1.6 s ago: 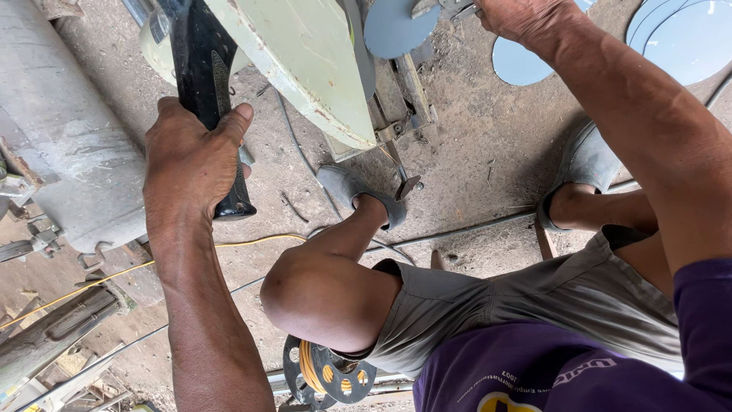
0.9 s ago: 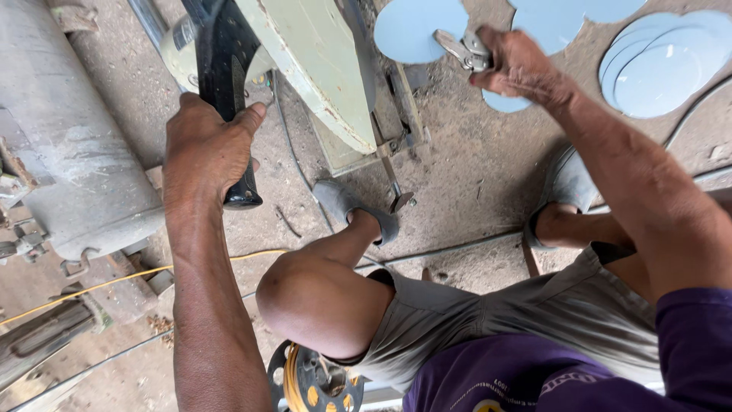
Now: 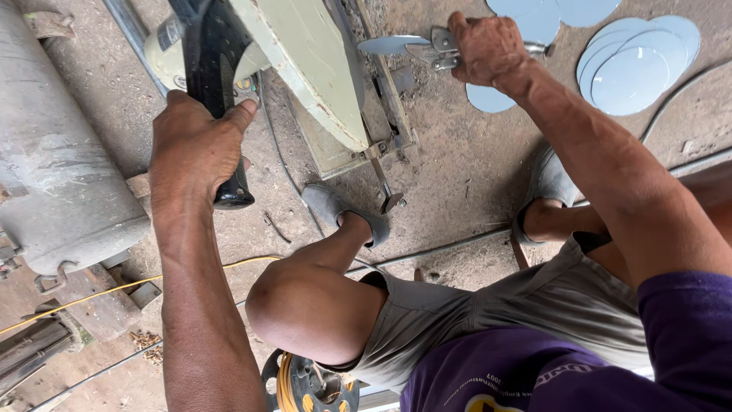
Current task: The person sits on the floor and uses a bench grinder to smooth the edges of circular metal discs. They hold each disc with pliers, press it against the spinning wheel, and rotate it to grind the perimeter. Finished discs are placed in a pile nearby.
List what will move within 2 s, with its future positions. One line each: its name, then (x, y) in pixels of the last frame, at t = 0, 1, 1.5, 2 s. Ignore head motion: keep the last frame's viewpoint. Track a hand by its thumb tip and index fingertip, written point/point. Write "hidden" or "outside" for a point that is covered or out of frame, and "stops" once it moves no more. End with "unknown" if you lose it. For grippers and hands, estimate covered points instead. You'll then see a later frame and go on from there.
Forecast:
light blue metal disc: (392, 45) (390, 32) (376, 37) (384, 46)
steel locking pliers: (455, 48) (413, 67) (392, 77) (427, 71)
right hand: (462, 63)/(464, 35) (415, 90)/(422, 57) (399, 97)/(402, 58) (432, 86)/(425, 65)

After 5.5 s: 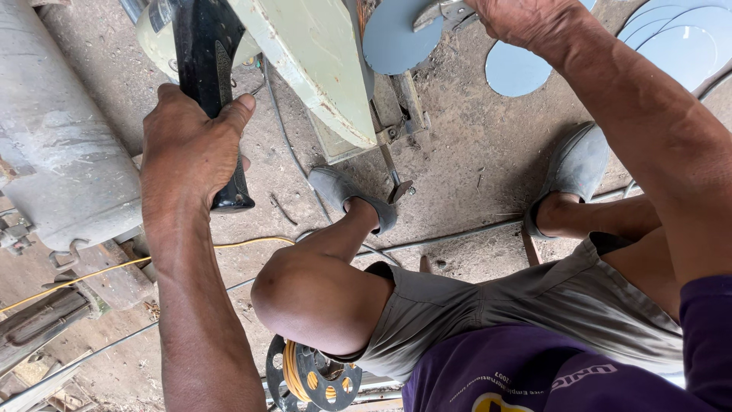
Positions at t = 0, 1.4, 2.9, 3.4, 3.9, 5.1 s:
steel locking pliers: hidden (443, 50) (453, 30) (471, 34) (457, 21) (468, 16)

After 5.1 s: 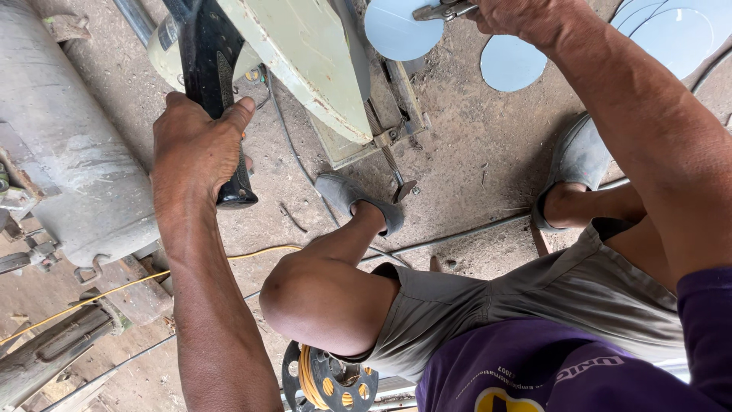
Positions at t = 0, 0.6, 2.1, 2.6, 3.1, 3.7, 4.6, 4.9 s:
light blue metal disc: (404, 24) (396, 32) hidden hidden hidden (376, 48) (390, 54) (386, 65)
steel locking pliers: (455, 10) (440, 20) hidden hidden hidden (405, 112) (411, 106) (408, 116)
pale green chop saw head with black handle: (265, 61) (265, 63) (266, 60) (266, 62) (263, 65) (268, 75) stops
left hand: (249, 100)/(217, 113) (249, 100)/(216, 113) (248, 101)/(217, 113) (250, 99)/(217, 113) (249, 92)/(212, 108) (250, 102)/(221, 117) (251, 104)/(237, 126) (249, 103)/(232, 123)
right hand: (472, 1)/(471, 12) (449, 17)/(445, 16) unknown

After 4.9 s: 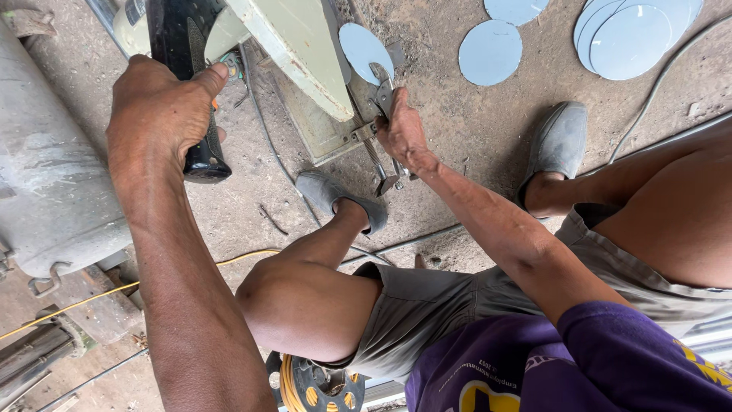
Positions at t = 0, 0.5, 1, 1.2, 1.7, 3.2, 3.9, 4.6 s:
light blue metal disc: (366, 54) (408, 60) (408, 44) (403, 50) (382, 59) (421, 52) (355, 45) (370, 86)
steel locking pliers: (389, 106) (440, 125) (445, 112) (441, 111) (407, 120) (442, 124) (393, 120) (416, 127)
left hand: (219, 65)/(201, 90) (223, 69)/(211, 97) (226, 69)/(211, 99) (226, 70)/(210, 103) (225, 70)/(209, 101) (223, 70)/(206, 97) (225, 69)/(210, 93) (220, 75)/(206, 98)
right hand: (384, 124)/(394, 101) (415, 144)/(432, 110) (434, 121)/(428, 101) (427, 116)/(431, 87) (409, 138)/(416, 85) (417, 131)/(430, 103) (377, 127)/(388, 122) (403, 139)/(410, 134)

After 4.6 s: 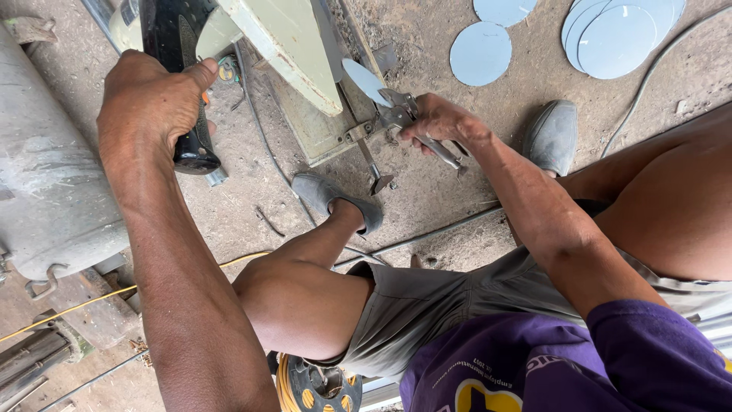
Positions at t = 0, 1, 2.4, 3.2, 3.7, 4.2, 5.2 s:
light blue metal disc: (366, 82) (362, 49) (353, 34) (484, 19) (432, 119) (428, 120) (441, 138)
steel locking pliers: (413, 124) (402, 105) (380, 107) (536, 117) (505, 156) (508, 133) (544, 126)
pale green chop saw head with black handle: (226, 42) (223, 32) (216, 42) (212, 26) (257, 123) stops
left hand: (209, 63)/(195, 87) (211, 56)/(199, 83) (210, 53)/(195, 80) (175, 34)/(132, 38) (394, 123)/(386, 92) (351, 164)/(350, 138) (403, 209)/(411, 199)
right hand: (400, 136)/(406, 131) (387, 116)/(394, 93) (375, 112)/(392, 107) (518, 151)/(506, 118) (492, 185)/(489, 151) (503, 154)/(532, 133) (555, 121)/(572, 119)

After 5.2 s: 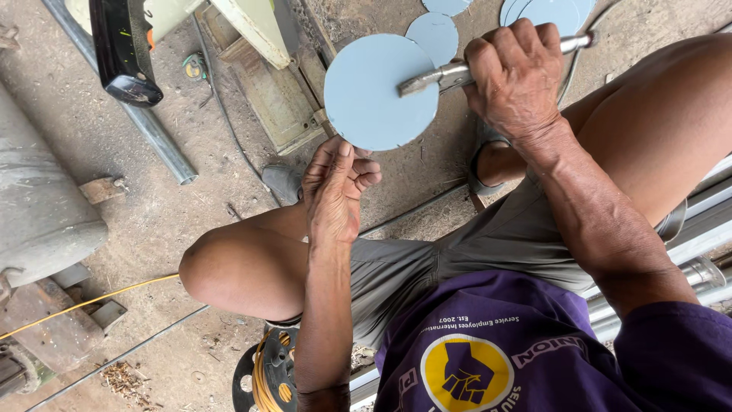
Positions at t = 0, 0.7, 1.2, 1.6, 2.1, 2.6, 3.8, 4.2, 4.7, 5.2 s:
light blue metal disc: (381, 92) (383, 20) (399, 37) (384, 66) (348, 110) (357, 145) (360, 112) (362, 110) (367, 112) (374, 99)
steel locking pliers: (467, 72) (427, 102) (428, 115) (416, 129) (410, 152) (448, 164) (446, 183) (437, 174) (439, 175) (434, 163)
left hand: (345, 145)/(353, 137) (446, 164)/(453, 164) (439, 159)/(454, 181) (428, 168)/(445, 187) (369, 167)/(350, 162) (333, 149)/(327, 137) (351, 145)/(339, 142) (359, 148)/(346, 143) (375, 146)/(364, 143) (431, 184)/(426, 164)
right hand: (477, 69)/(487, 61) (404, 123)/(430, 105) (410, 125)/(433, 125) (407, 146)/(424, 133) (408, 161)/(416, 147) (436, 187)/(415, 159) (428, 192)/(407, 170) (424, 187)/(409, 171) (425, 184)/(412, 171) (420, 174)/(414, 164)

